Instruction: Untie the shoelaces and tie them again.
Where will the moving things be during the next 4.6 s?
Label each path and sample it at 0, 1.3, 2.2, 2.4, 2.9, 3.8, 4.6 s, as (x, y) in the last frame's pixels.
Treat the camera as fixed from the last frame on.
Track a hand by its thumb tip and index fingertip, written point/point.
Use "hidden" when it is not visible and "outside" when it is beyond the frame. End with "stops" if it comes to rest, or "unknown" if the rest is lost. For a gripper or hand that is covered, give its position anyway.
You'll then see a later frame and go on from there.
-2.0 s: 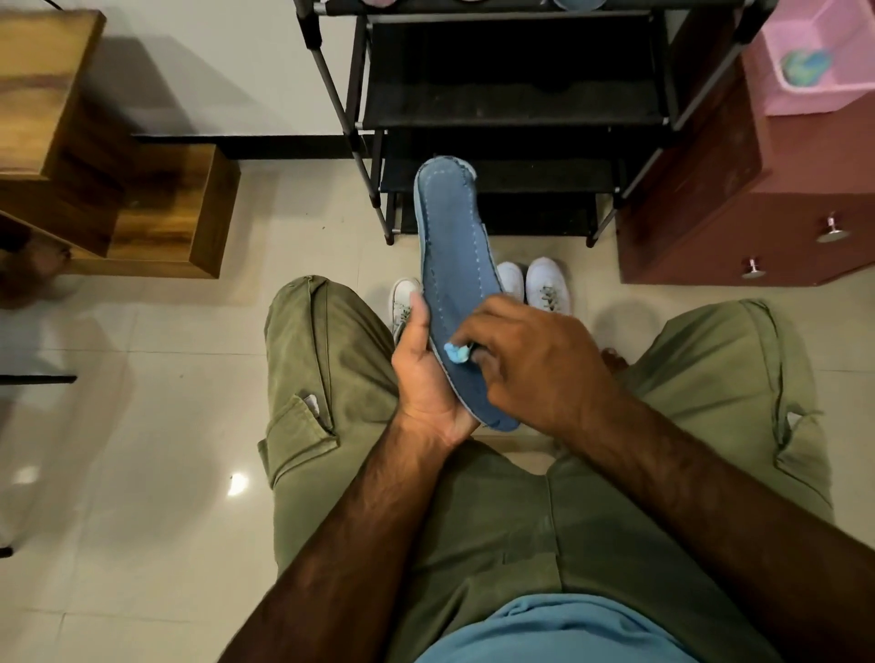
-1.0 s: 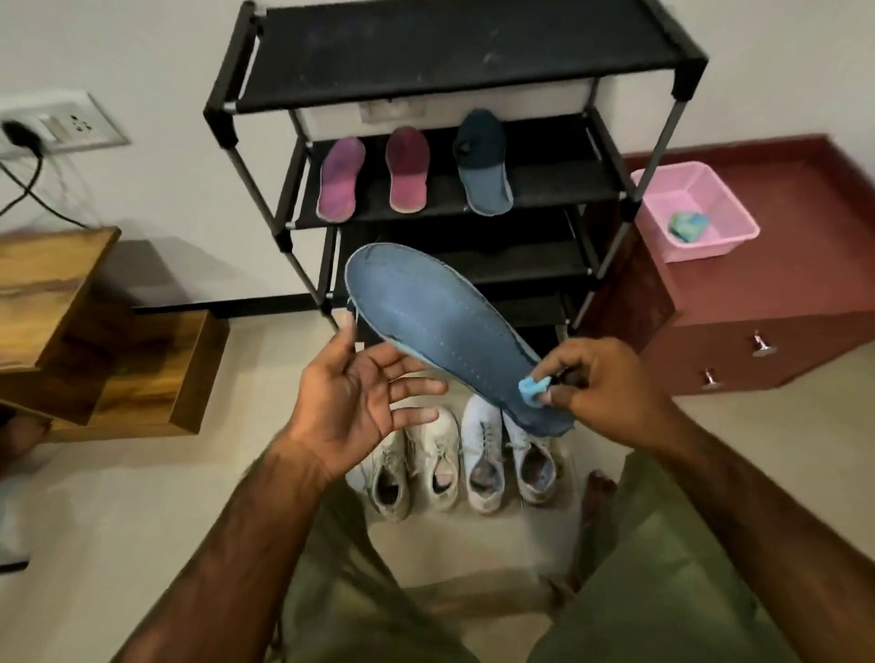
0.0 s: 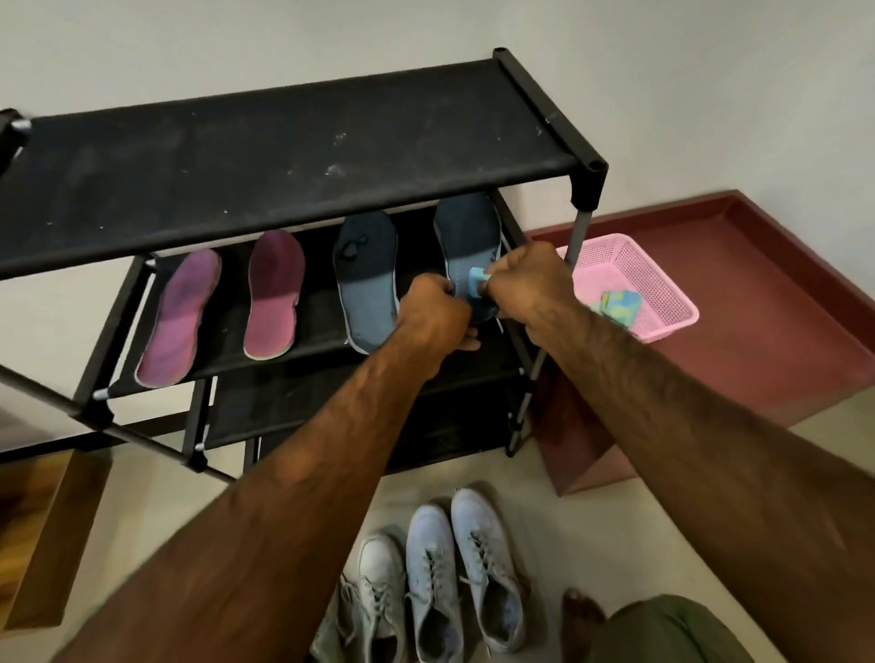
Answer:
blue insole: (468, 249) (474, 289) (474, 289) (474, 289) (474, 289) (474, 289) hidden
blue-green sponge cloth: (477, 282) (439, 561) outside outside outside outside outside
left hand: (457, 314)/(452, 290) (434, 577)/(456, 554) outside outside outside outside outside
right hand: (482, 279)/(488, 274) (451, 592)/(453, 569) outside outside outside outside outside

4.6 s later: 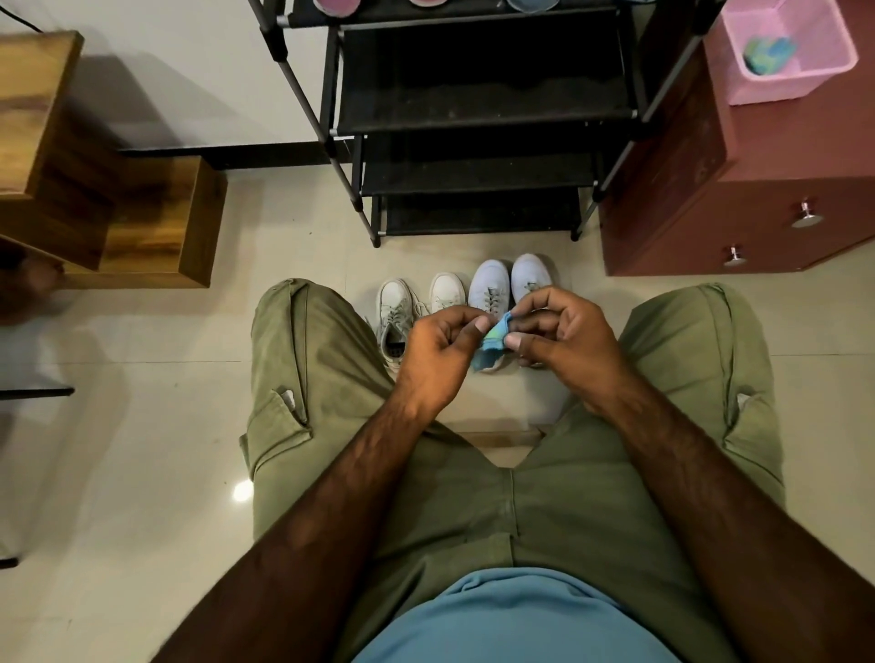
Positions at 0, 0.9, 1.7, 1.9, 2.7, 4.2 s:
blue-green sponge cloth: (492, 342) (482, 327) (502, 334) (496, 350) (503, 324) (571, 252)
left hand: (481, 319)/(492, 323) (450, 310)/(464, 316) (455, 312)/(470, 308) (467, 320)/(486, 314) (491, 338)/(495, 320) (555, 260)/(556, 257)
right hand: (508, 341)/(515, 317) (524, 341)/(527, 330) (521, 356)/(525, 309) (507, 349)/(516, 299) (516, 333)/(515, 305) (588, 258)/(586, 240)

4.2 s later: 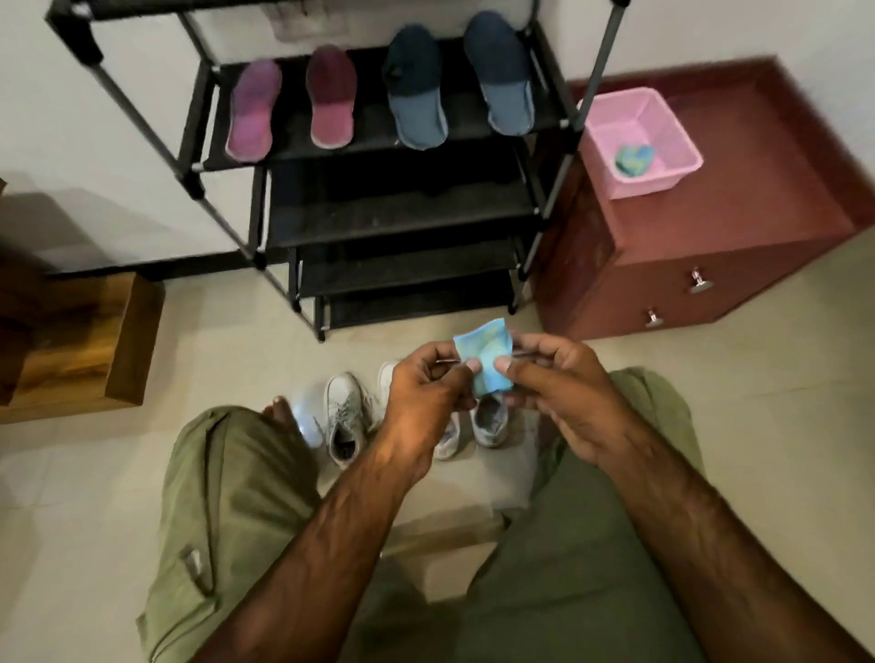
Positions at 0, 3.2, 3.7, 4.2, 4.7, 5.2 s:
blue-green sponge cloth: (485, 355) hidden hidden hidden (604, 127) (604, 127)
cream sneaker with pink heel stripe: (346, 411) (346, 411) (346, 409) (330, 399) (311, 260) outside
right hand: (500, 362)/(498, 343) (343, 416)/(333, 410) (342, 435)/(356, 425) (340, 419)/(347, 415) (320, 301)/(330, 283) outside

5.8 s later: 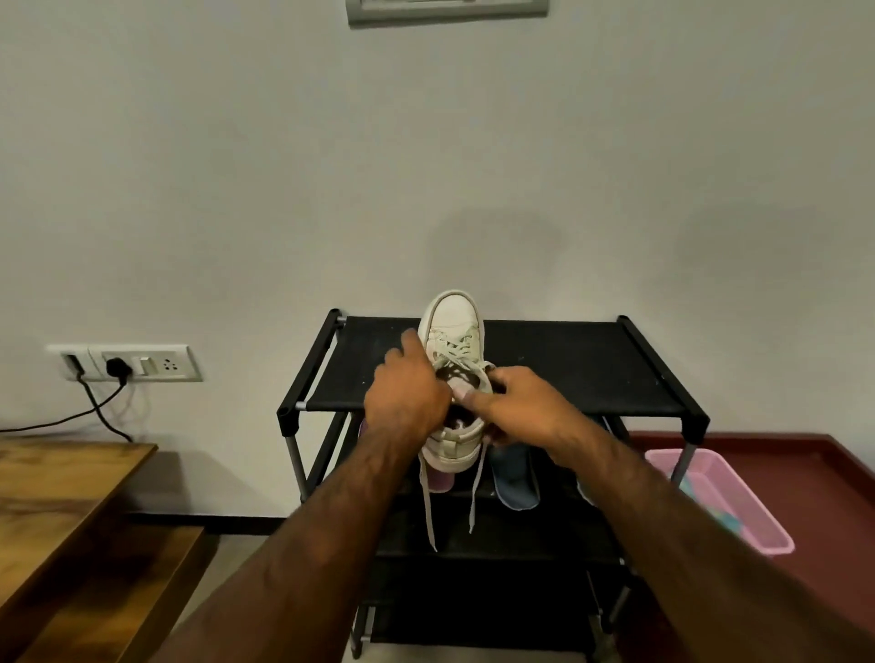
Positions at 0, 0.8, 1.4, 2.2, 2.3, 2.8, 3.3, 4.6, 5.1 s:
left hand: (439, 377)/(421, 351) (440, 386)/(427, 348) (444, 392)/(424, 351) (445, 388)/(428, 356) (448, 390)/(438, 371) (447, 360)/(445, 347) (436, 363)/(427, 355) (433, 384)/(430, 362) (437, 353)/(440, 366)
right hand: (457, 389)/(461, 400) (463, 331)/(462, 337) (455, 352)/(448, 342) (457, 413)/(469, 340) (458, 406)/(480, 342) (455, 417)/(474, 351) (456, 414)/(477, 350) (476, 344)/(476, 344) (460, 409)/(474, 349)

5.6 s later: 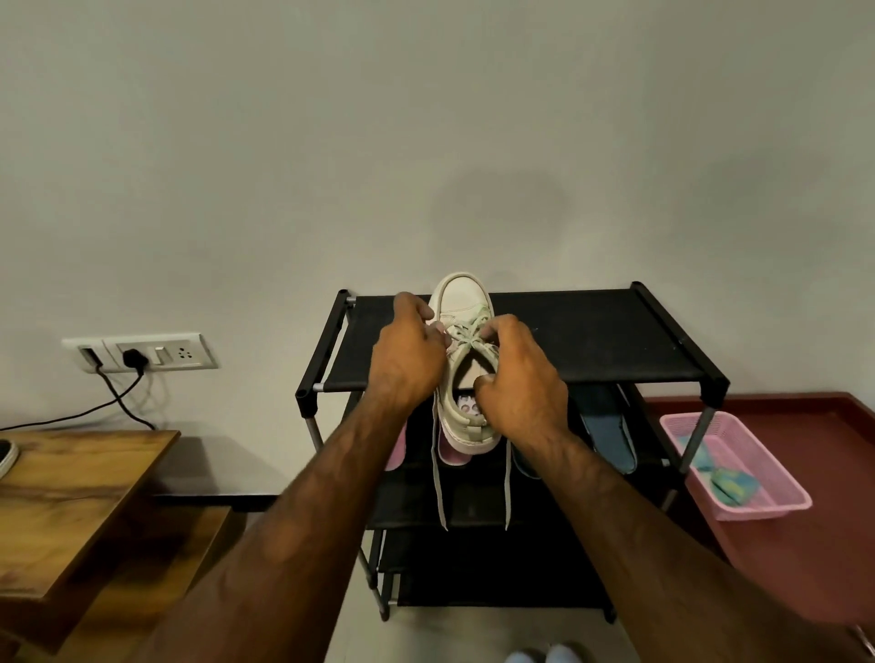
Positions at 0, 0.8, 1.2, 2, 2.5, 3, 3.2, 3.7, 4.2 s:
left hand: (438, 324)/(433, 319) (447, 329)/(438, 320) (428, 337)/(430, 329) (401, 332)/(418, 335) (441, 316)/(445, 320) (439, 306)/(426, 311) (449, 298)/(450, 321) (478, 298)/(491, 309) (475, 296)/(491, 299)
right hand: (483, 377)/(486, 329) (498, 324)/(500, 322) (498, 332)/(508, 312) (529, 311)/(520, 297) (488, 321)/(490, 315) (505, 305)/(504, 330) (487, 297)/(480, 325) (477, 285)/(472, 307) (478, 253)/(466, 275)

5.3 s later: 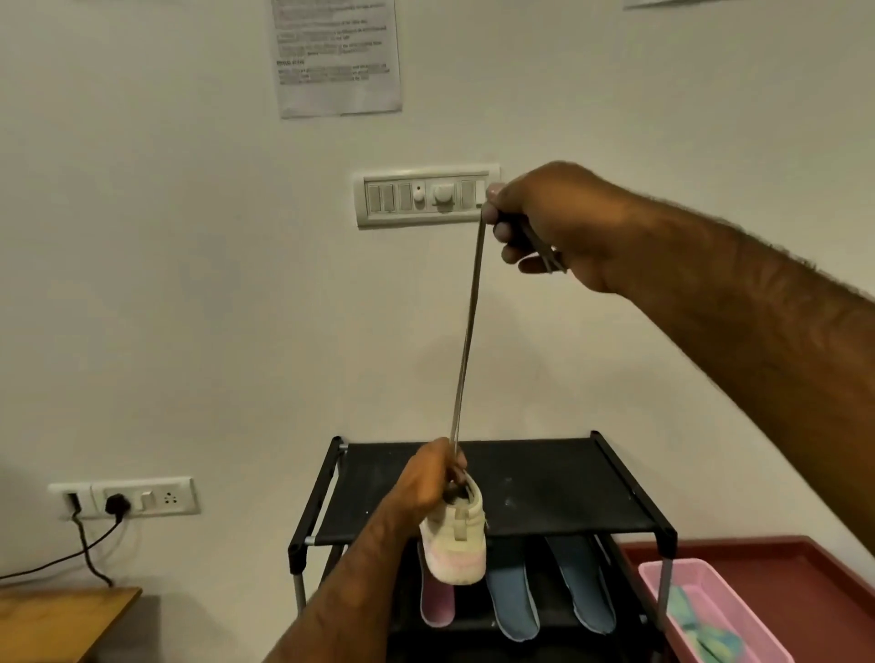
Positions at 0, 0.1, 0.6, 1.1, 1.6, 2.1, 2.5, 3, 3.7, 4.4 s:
cream sneaker with pink heel stripe: (454, 526) (450, 529) (446, 524) (448, 524) (449, 527) (449, 531) (451, 533) (452, 524) (361, 486) (350, 487)
left hand: (449, 450)/(463, 469) (431, 424)/(459, 470) (461, 464)/(448, 467) (455, 497)/(453, 471) (435, 470)/(446, 479) (440, 484)/(437, 481) (441, 485)/(444, 486) (453, 492)/(414, 489) (360, 464)/(343, 469) (340, 475)/(329, 484)
right hand: (493, 192)/(481, 219) (486, 190)/(473, 220) (454, 283)/(447, 312) (461, 445)/(465, 461) (449, 489)/(459, 486) (455, 489)/(455, 479) (449, 486)/(459, 477) (457, 497)/(467, 507) (364, 465)/(380, 467) (366, 482)/(379, 484)

